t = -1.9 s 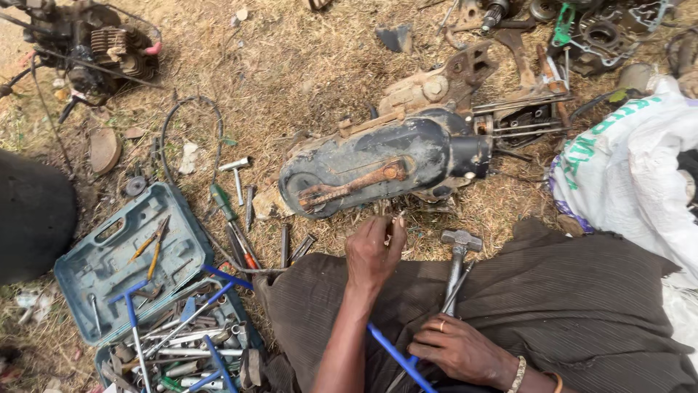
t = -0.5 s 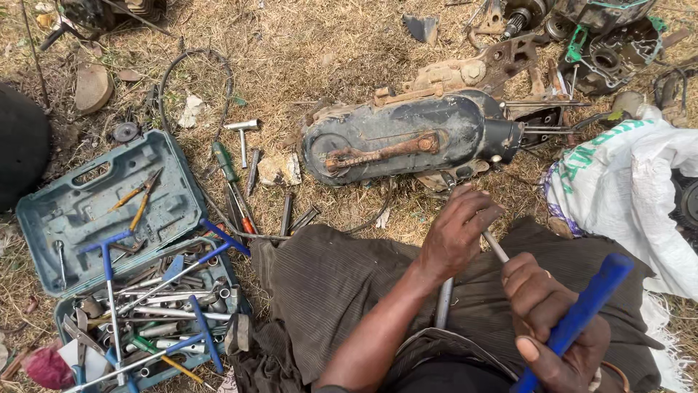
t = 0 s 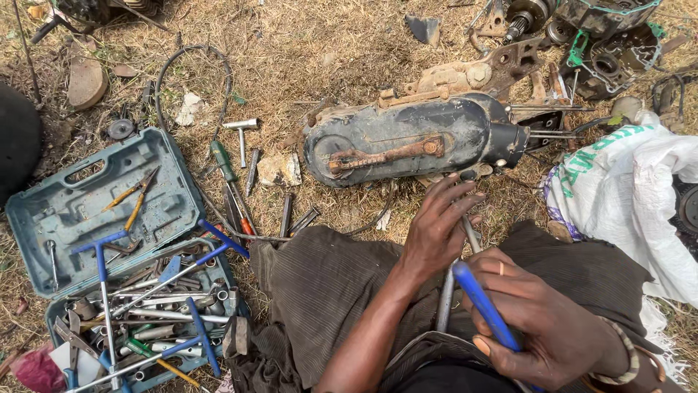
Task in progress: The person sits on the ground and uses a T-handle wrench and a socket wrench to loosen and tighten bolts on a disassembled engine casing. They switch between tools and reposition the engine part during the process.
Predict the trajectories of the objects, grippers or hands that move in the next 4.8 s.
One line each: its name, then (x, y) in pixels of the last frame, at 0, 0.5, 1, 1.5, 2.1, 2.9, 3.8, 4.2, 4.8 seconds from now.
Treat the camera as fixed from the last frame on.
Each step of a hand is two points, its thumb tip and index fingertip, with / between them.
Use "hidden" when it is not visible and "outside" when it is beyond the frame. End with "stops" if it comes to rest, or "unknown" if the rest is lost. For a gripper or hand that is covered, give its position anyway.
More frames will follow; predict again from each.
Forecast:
blue T-handle socket wrench: (485, 289) (479, 262) (416, 195) (483, 297) (514, 280) (461, 238) (464, 245) (462, 231) (463, 238)
left hand: (465, 220)/(477, 199) (510, 229)/(463, 202) (433, 257)/(409, 249) (525, 324)/(518, 270) (539, 246)/(520, 246) (497, 189)/(483, 197) (476, 198)/(482, 178) (481, 197)/(482, 176) (483, 201)/(480, 180)
right hand: (475, 349)/(477, 328) (471, 293)/(484, 290) (460, 238)/(458, 221) (404, 270)/(419, 222) outside/(442, 286) (570, 221)/(558, 195) (489, 262)/(478, 224) (467, 262)/(453, 234) (464, 261)/(447, 237)

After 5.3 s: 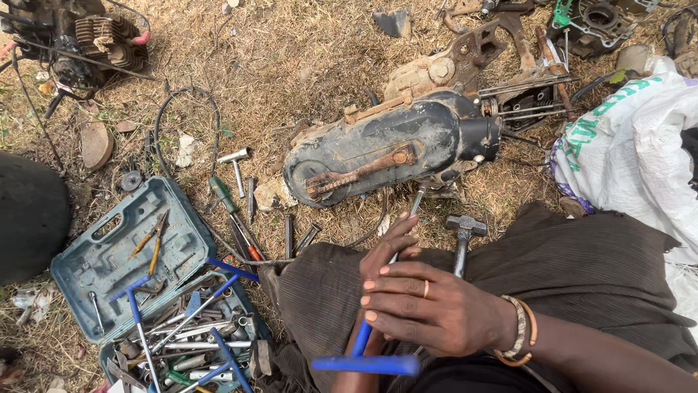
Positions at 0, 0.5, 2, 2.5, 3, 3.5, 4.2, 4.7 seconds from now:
blue T-handle socket wrench: (373, 311) (341, 336) (400, 289) (404, 278) (423, 274) (422, 271) (460, 343) (485, 331)
long thin metal bolt: hidden hidden hidden hidden hidden hidden (428, 190) (451, 176)
left hand: (418, 248)/(416, 239) (375, 295)/(376, 293) (423, 252)/(423, 237) (431, 241)/(424, 229) (441, 243)/(443, 231) (449, 248)/(438, 225) (436, 190)/(425, 188) (445, 182)/(438, 182)
right hand: (393, 337)/(375, 315) (434, 187)/(427, 188) (425, 222)/(416, 206) (416, 224)/(416, 202) (426, 228)/(425, 201) (422, 229)/(421, 199) (449, 285)/(450, 280) (475, 277)/(474, 270)

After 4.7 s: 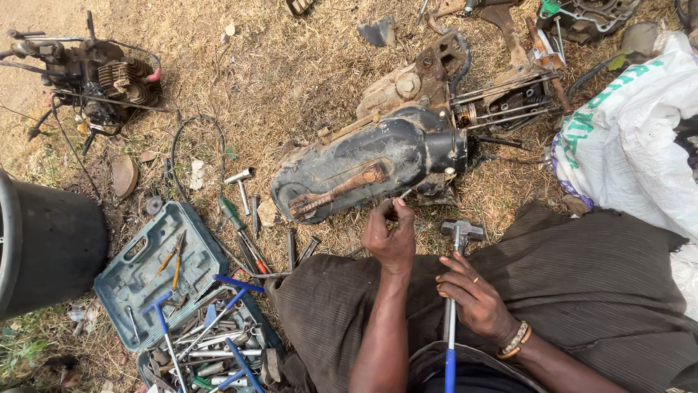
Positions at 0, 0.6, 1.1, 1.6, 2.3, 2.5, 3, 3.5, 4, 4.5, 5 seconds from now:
blue T-handle socket wrench: (450, 347) (482, 342) (313, 375) (263, 364) (244, 365) (234, 356) (232, 330) (206, 322) (176, 362) (183, 344) (197, 370)
left hand: (402, 199)/(396, 199) (507, 277)/(512, 262) outside outside outside outside outside/(189, 376) (129, 361)/(146, 330) (126, 376)/(136, 359) (137, 359)/(152, 350) (193, 387)/(218, 371)
right hand: (443, 291)/(440, 285) (465, 300)/(463, 282) (323, 309)/(309, 299) (290, 302)/(277, 297) (277, 305)/(263, 303) (264, 297)/(252, 295) (266, 281)/(254, 277) (250, 277)/(236, 268) outside/(212, 344) (208, 383)/(220, 340) (190, 360)/(193, 347)

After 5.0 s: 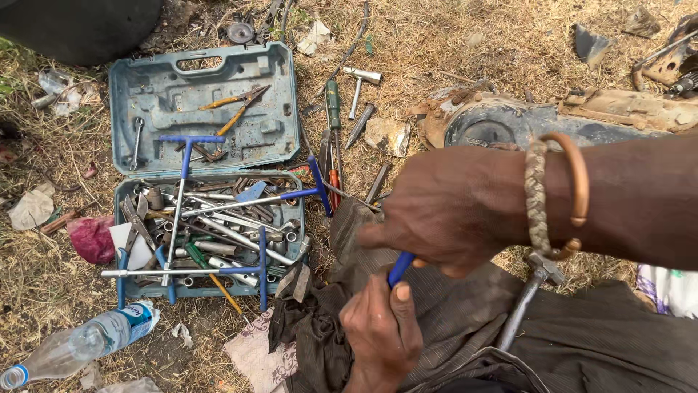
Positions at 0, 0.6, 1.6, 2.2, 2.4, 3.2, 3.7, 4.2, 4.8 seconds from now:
blue T-handle socket wrench: (406, 257) (438, 215) (425, 198) (424, 219) (414, 222) (406, 222) (402, 220) (399, 223) (401, 226)
left hand: (403, 274)/(402, 269) (442, 219)/(427, 187) (467, 213)/(453, 179) (441, 213)/(428, 193) (438, 205)/(431, 190) (424, 203)/(421, 183) (432, 193)/(420, 170) (417, 202)/(426, 202) (436, 194)/(442, 176)
right hand: (423, 244)/(424, 231) (374, 271)/(394, 257) (457, 265)/(452, 235) (411, 230)/(406, 179) (418, 229)/(405, 208) (403, 240)/(391, 211) (408, 228)/(396, 196) (415, 231)/(404, 209) (416, 236)/(398, 208)

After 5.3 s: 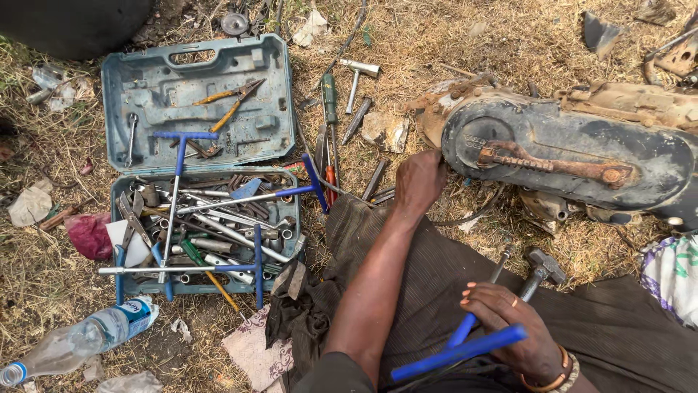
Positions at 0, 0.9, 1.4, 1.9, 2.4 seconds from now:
blue T-handle socket wrench: (469, 321) outside (688, 384) outside outside
left hand: (437, 163)/(440, 165) outside outside (629, 286)/(625, 275) (613, 282)/(603, 276)
right hand: (479, 319)/(466, 300) (577, 392)/(589, 379) outside/(650, 366) outside outside

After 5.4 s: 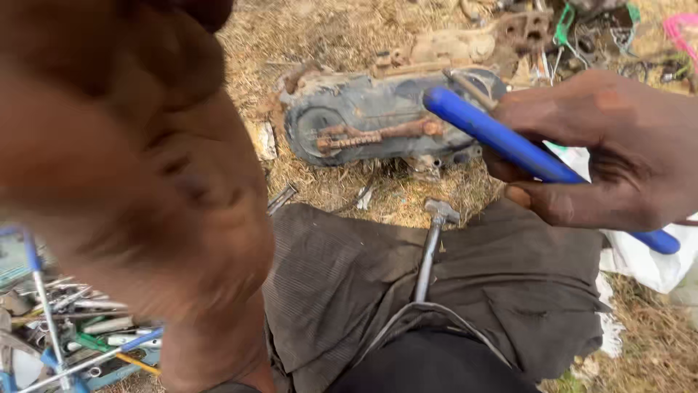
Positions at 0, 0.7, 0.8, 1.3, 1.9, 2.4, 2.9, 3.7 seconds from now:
blue T-handle socket wrench: (513, 136) (533, 166) (509, 152) (499, 147) (502, 150) (502, 150) (483, 118) (528, 126)
right hand: (501, 208)/(498, 174) (510, 202)/(506, 133) (505, 198)/(497, 129) (525, 209)/(526, 124) (605, 250)/(619, 167) (540, 238)/(558, 156) (516, 173)/(532, 139) (473, 82)/outside

